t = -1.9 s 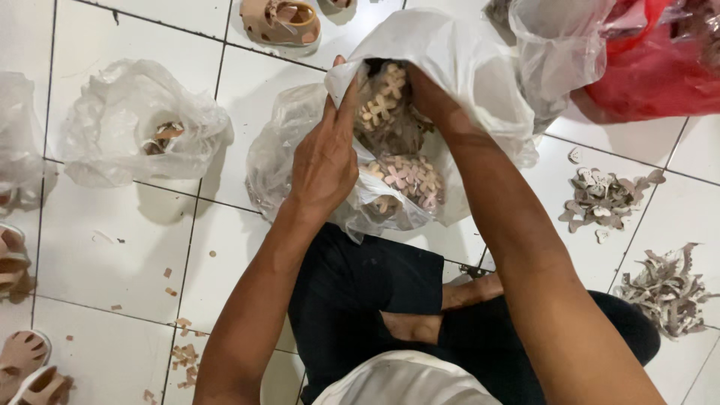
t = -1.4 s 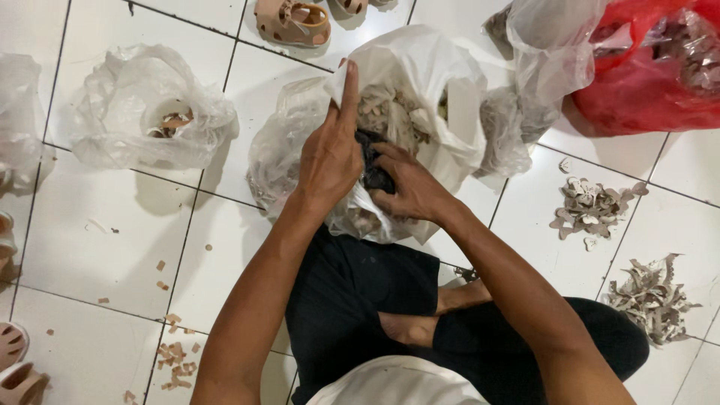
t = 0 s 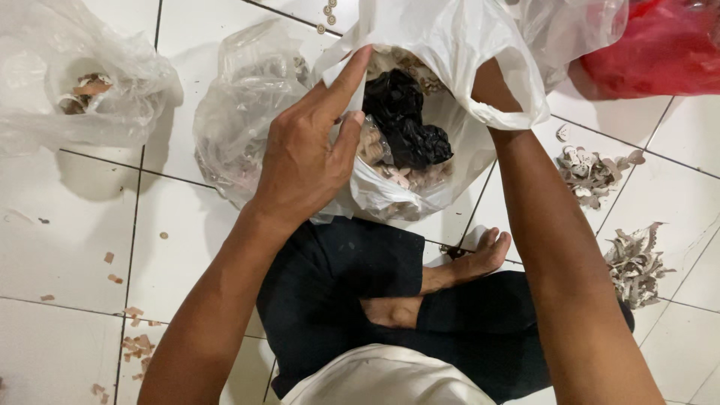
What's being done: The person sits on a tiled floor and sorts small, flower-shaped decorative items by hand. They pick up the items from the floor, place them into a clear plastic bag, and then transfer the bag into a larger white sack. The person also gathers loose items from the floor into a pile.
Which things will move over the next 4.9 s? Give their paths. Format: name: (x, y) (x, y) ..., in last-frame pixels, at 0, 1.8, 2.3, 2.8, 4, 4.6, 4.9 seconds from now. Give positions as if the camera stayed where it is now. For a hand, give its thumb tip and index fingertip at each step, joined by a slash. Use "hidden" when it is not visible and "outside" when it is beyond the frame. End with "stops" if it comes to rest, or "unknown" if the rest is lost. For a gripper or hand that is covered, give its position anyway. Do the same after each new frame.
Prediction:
white plastic bag: (433, 101) (452, 130) (441, 118) (452, 124) (385, 92) stops
pink scalloped strip: hidden hidden hidden hidden (597, 244) (578, 179) (578, 179)
pink scalloped strip: hidden hidden hidden hidden (676, 246) (616, 270) hidden
left hand: (364, 114)/(362, 47) (382, 88)/(404, 63) (387, 69)/(404, 46) (375, 71)/(377, 68) (625, 239)/(621, 239) (561, 189)/(550, 165) (469, 229)/(467, 208)
right hand: (441, 58)/(451, 23) (449, 89)/(451, 71) unknown

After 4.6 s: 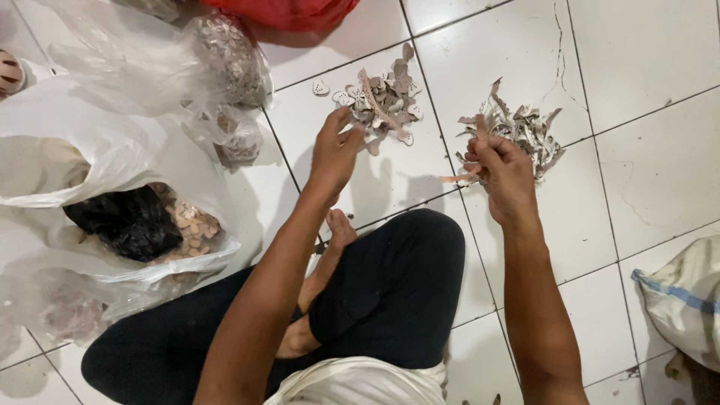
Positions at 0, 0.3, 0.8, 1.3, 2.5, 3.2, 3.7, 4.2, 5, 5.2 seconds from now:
white plastic bag: (107, 180) (107, 180) (107, 180) (107, 180) (114, 168) outside stops
large clear bag of decorations: (65, 304) (65, 304) (65, 304) (65, 304) (65, 304) (65, 304) (133, 241) (193, 207) (125, 103) (125, 103)
small clear bag of decorations: (233, 90) (233, 90) (233, 90) (233, 90) (233, 90) (233, 90) (256, 131) (302, 169) (211, 51) (211, 51)
red plastic bag: (287, 13) (287, 13) (287, 13) (287, 13) (287, 13) (287, 13) (287, 13) (287, 13) outside outside
pink scalloped strip: (377, 101) (377, 101) (375, 87) (443, 104) hidden hidden hidden hidden hidden hidden
left hand: (361, 125)/(349, 108) (292, 224)/(288, 205) (126, 321)/(125, 308) (108, 284)/(85, 278) (69, 209)/(75, 217) (70, 226)/outside (125, 262)/(99, 248) (160, 232)/(146, 204) (209, 222)/(205, 208) (219, 204)/(214, 192)
right hand: (479, 138)/(471, 141) (405, 97)/(416, 76) (375, 106)/(400, 101) (452, 118)/(452, 115) (197, 180)/(224, 191) (175, 126)/(169, 40) (263, 161)/(263, 139) (306, 162)/(295, 146) (288, 76)/(278, 57) (314, 102)/(304, 85)

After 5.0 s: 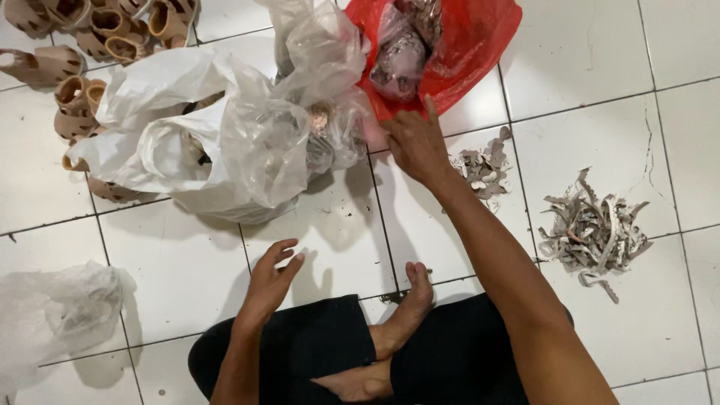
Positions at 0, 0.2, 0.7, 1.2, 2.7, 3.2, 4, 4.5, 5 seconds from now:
large clear bag of decorations: (270, 146) (270, 146) (266, 171) (297, 178) (316, 144) (316, 144) (316, 144) (316, 144) hidden
red plastic bag: (433, 54) (430, 68) (431, 73) (440, 54) (401, 46) stops
pile of scalloped strips: (593, 232) (593, 232) (593, 232) (593, 232) (593, 232) (590, 224) (626, 195) (629, 197) (645, 204)
left hand: (299, 257)/(293, 243) (308, 242)/(302, 229) (291, 211)/(259, 191) (323, 218)/(302, 200) (269, 246)/(263, 225) unknown
right hand: (391, 141)/(386, 126) (408, 166)/(402, 150) (435, 162)/(440, 132) (396, 105)/(420, 88) (573, 368)/(592, 358) (518, 222)/(521, 198) (567, 215)/(630, 213) (527, 256)/(567, 236) (564, 212)/(585, 183)

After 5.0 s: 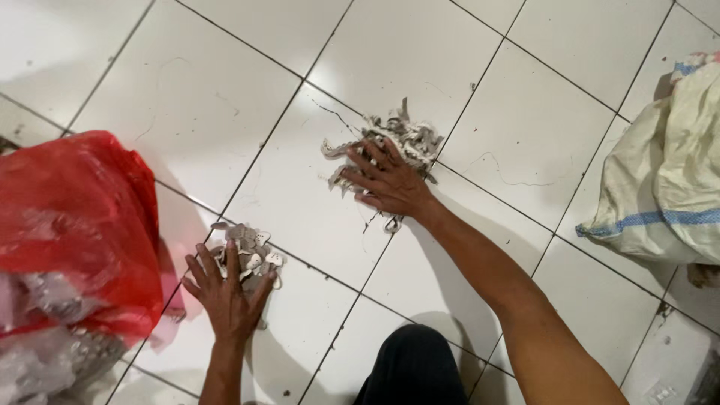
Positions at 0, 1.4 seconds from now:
pile of heart-shaped cutouts: (245, 256) (333, 110)
pile of scalloped strips: (388, 152) (547, 118)
left hand: (274, 276)/(229, 243) (344, 137)/(319, 103)
right hand: (357, 198)/(342, 170) (453, 270)/(472, 246)

